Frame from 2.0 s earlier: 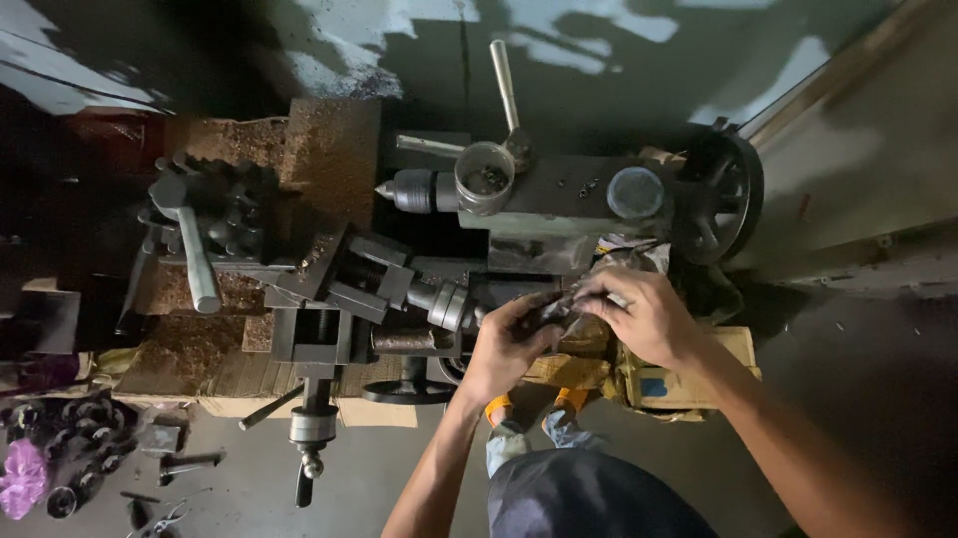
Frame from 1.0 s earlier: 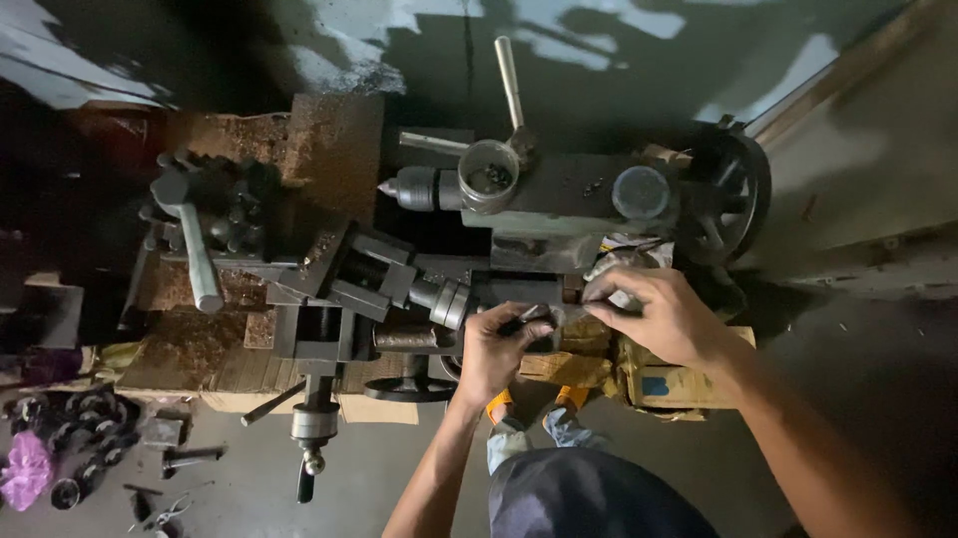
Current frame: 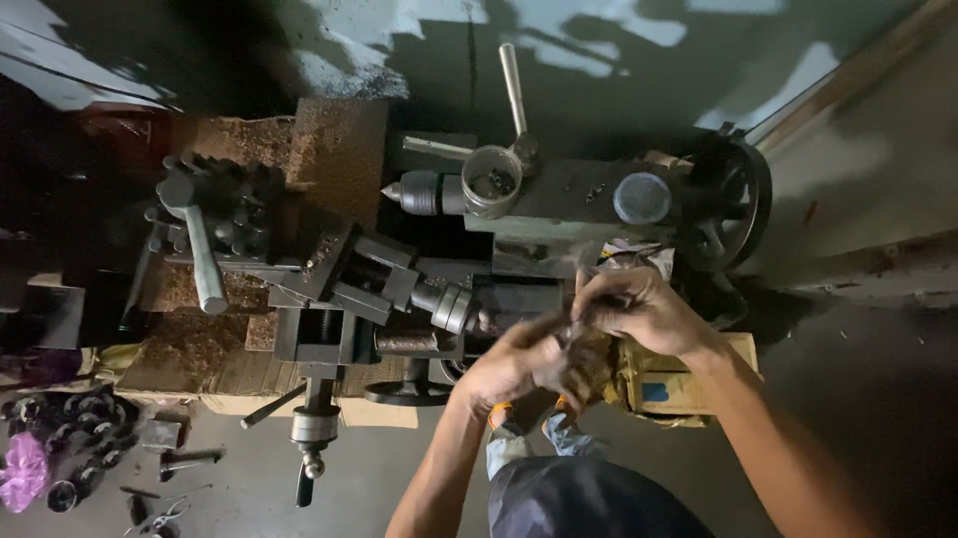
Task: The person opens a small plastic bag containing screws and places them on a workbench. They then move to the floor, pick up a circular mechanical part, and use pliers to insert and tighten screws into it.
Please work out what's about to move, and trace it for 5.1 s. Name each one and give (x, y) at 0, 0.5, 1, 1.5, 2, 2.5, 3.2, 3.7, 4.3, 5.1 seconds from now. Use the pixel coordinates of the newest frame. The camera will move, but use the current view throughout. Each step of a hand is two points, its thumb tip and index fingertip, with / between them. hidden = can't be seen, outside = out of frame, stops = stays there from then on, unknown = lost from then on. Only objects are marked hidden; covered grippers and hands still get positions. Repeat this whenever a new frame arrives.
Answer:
small clear plastic bag: (566, 344) (542, 311) (527, 320) (534, 317) (537, 316) (539, 318) (540, 311) (536, 314) (539, 314) (531, 312)
left hand: (562, 344)/(575, 332) (534, 323)/(530, 283) (532, 343)/(528, 319) (544, 345)/(531, 317) (552, 344)/(537, 318) (554, 344)/(540, 318) (557, 345)/(541, 323) (551, 332)/(541, 312) (533, 310)/(549, 316) (508, 303)/(525, 302)
right hand: (580, 310)/(570, 310) (589, 306)/(583, 300) (585, 327)/(586, 307) (574, 335)/(569, 328) (581, 333)/(579, 324) (583, 323)/(579, 312) (574, 317)/(574, 315) (568, 316)/(567, 308) (565, 319)/(564, 309) (567, 311)/(560, 293)

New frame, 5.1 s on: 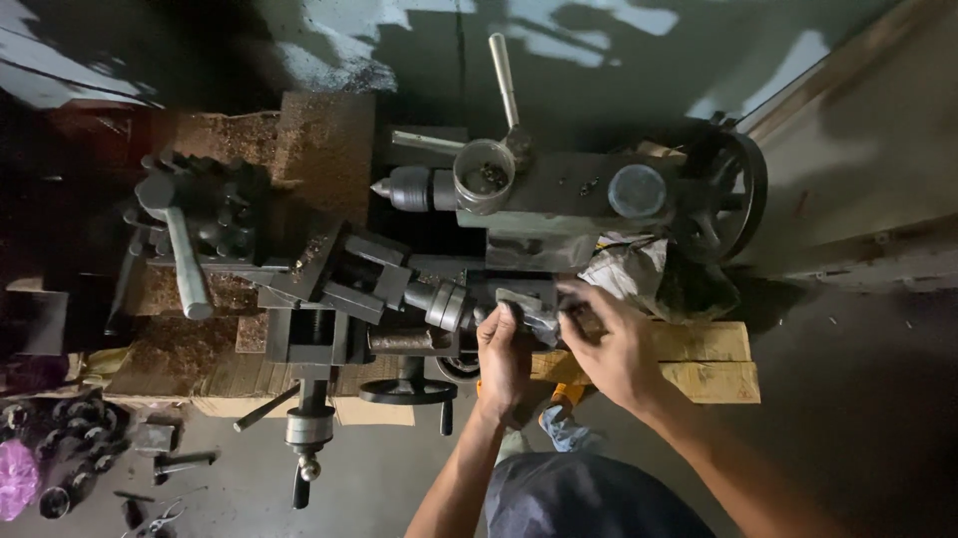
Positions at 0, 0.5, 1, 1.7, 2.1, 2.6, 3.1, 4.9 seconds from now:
small clear plastic bag: (530, 312) (526, 292) (473, 136) (522, 213) (550, 256) hidden hidden hidden
small clear plastic jar: (484, 173) (484, 173) (469, 167) (499, 222) (561, 263) (627, 261) (656, 250) hidden
round bluish jar lid: (636, 190) (636, 190) (636, 190) (636, 190) (627, 179) (652, 248) (646, 232) hidden
left hand: (507, 303)/(523, 302) (527, 298)/(523, 294) (510, 214)/(429, 153) (535, 256)/(484, 189) (581, 290)/(538, 230) (638, 303)/(616, 234) (651, 299)/(626, 223) outside
right hand: (567, 312)/(559, 294) (536, 298)/(537, 294) (493, 141)/(510, 130) (496, 220)/(495, 222) (630, 207)/(630, 150) (686, 287)/(642, 223) (662, 257)/(672, 220) unknown

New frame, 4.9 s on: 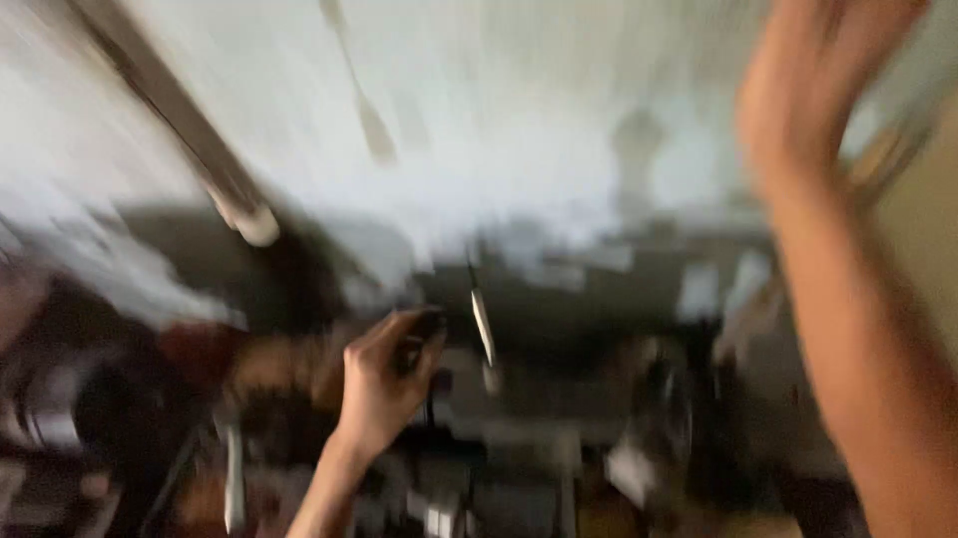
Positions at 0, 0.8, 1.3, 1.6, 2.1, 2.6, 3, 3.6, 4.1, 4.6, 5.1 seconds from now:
left hand: (444, 342)/(444, 315) (542, 405)/(546, 394) (475, 457)/(472, 450) outside outside outside outside outside outside outside outside
right hand: (755, 61)/(738, 83) (581, 408)/(572, 387) (535, 416)/(534, 406) outside outside outside outside outside outside outside outside

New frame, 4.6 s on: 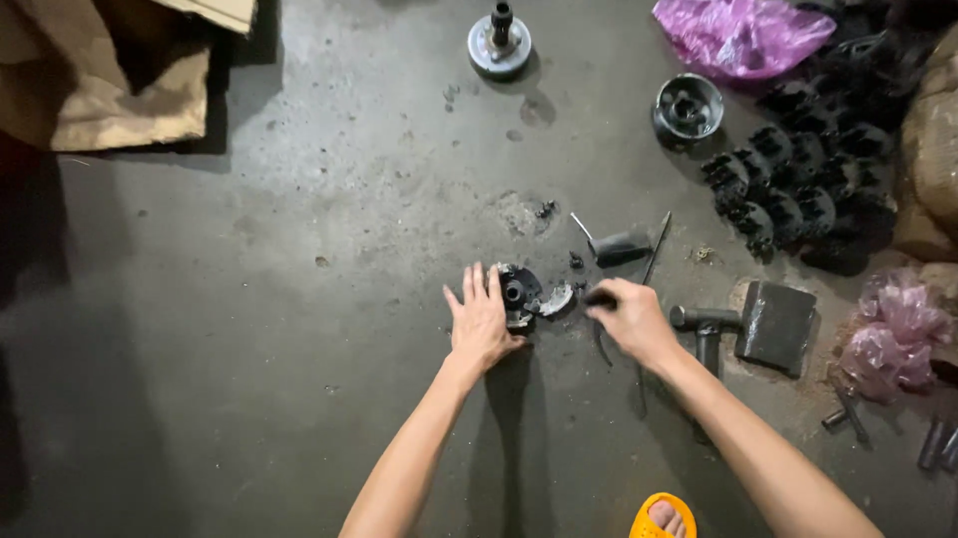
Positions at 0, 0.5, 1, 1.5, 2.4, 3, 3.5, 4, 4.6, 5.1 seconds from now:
circular clutch assembly: (513, 294) (536, 298) (533, 298) (528, 294) (544, 293) (557, 299) (580, 319) (522, 289) (506, 290) (521, 247)
small dark metal spring: (546, 209) (546, 209) (546, 209) (546, 209) (546, 209) (546, 209) (546, 209) (546, 209) (587, 237) (579, 278)
left hand: (518, 344)/(492, 268) (539, 340)/(516, 272) (541, 336)/(512, 275) (537, 331)/(507, 272) (545, 332)/(523, 266) (575, 351)/(539, 265) (596, 369)/(570, 282) (511, 328)/(530, 263) (501, 332)/(515, 265) (570, 284)/(572, 274)
right hand: (588, 319)/(587, 300) (558, 298)/(563, 290) (554, 295)/(556, 290) (574, 279)/(577, 263) (579, 272)/(582, 275) (561, 332)/(559, 263) (573, 355)/(579, 269) (609, 332)/(613, 308) (584, 253)/(587, 237) (578, 288)/(583, 271)

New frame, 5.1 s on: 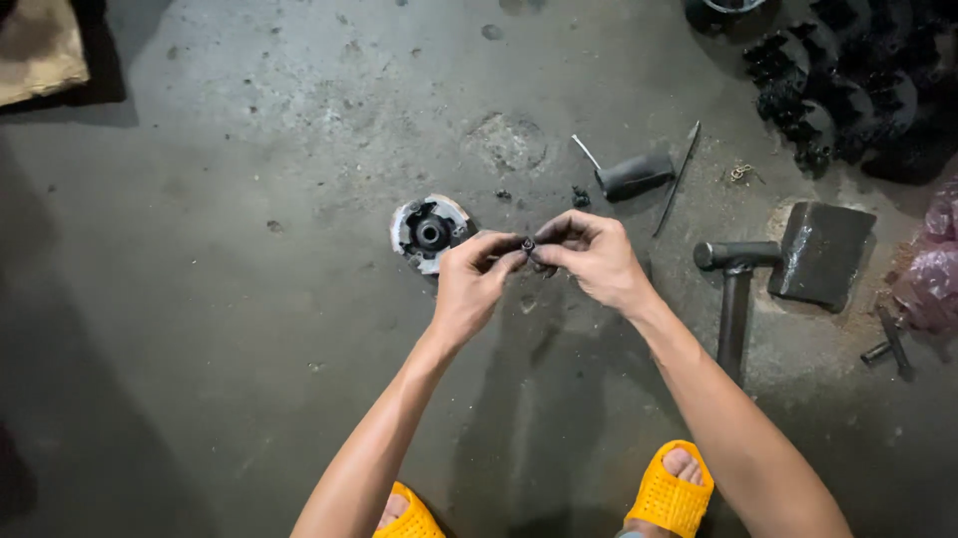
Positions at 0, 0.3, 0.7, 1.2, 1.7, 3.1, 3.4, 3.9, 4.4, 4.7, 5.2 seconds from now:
small dark metal spring: (528, 245) (524, 249) (518, 250) (544, 302) (558, 336) (565, 337) (547, 352) hidden hidden hidden hidden
left hand: (522, 254)/(523, 242) (521, 257)/(520, 243) (509, 250)/(510, 244) (524, 298)/(523, 283) (538, 324)/(539, 311) (534, 321)/(538, 306) (502, 329)/(506, 320) (524, 308)/(523, 311) (506, 303)/(506, 304) (508, 307)/(506, 308) (512, 321)/(512, 325)
right hand: (537, 255)/(540, 233) (535, 261)/(534, 239) (536, 261)/(533, 246) (551, 297)/(550, 289) (562, 326)/(557, 323) (640, 301)/(636, 316) (647, 318)/(639, 319) (619, 323)/(610, 324) (629, 329)/(619, 331) (621, 326)/(613, 329) (622, 334)/(616, 339)

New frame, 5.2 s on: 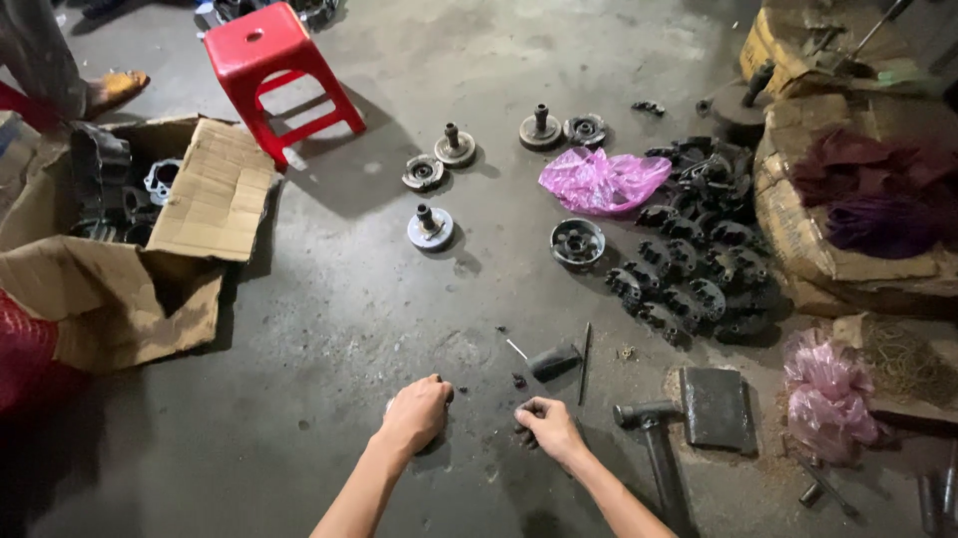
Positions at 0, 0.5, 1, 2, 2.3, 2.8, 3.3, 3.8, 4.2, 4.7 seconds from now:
dark metal pliers: hidden hidden (555, 386) (541, 360) (523, 400) (512, 410) (512, 412) (516, 419) (517, 427) (467, 354)
small dark metal spring: hidden hidden (423, 404) (475, 390) (479, 391) (484, 402) (484, 404) (491, 408) (467, 403) (428, 418)
left hand: (436, 405)/(437, 408) (392, 418)/(394, 419) (424, 417)/(428, 407) (482, 401)/(475, 388) (484, 398)/(478, 386) (499, 414)/(495, 398) (500, 414)/(496, 401) (502, 423)/(498, 405) (479, 411)/(471, 404) (427, 421)/(423, 416)
right hand: (520, 415)/(517, 419) (547, 430)/(545, 427) (550, 395)/(564, 382) (526, 355)/(517, 354) (531, 410)/(530, 423) (523, 418)/(535, 431) (514, 423)/(529, 441) (520, 432)/(540, 445) (525, 439)/(541, 456) (469, 365)/(476, 367)

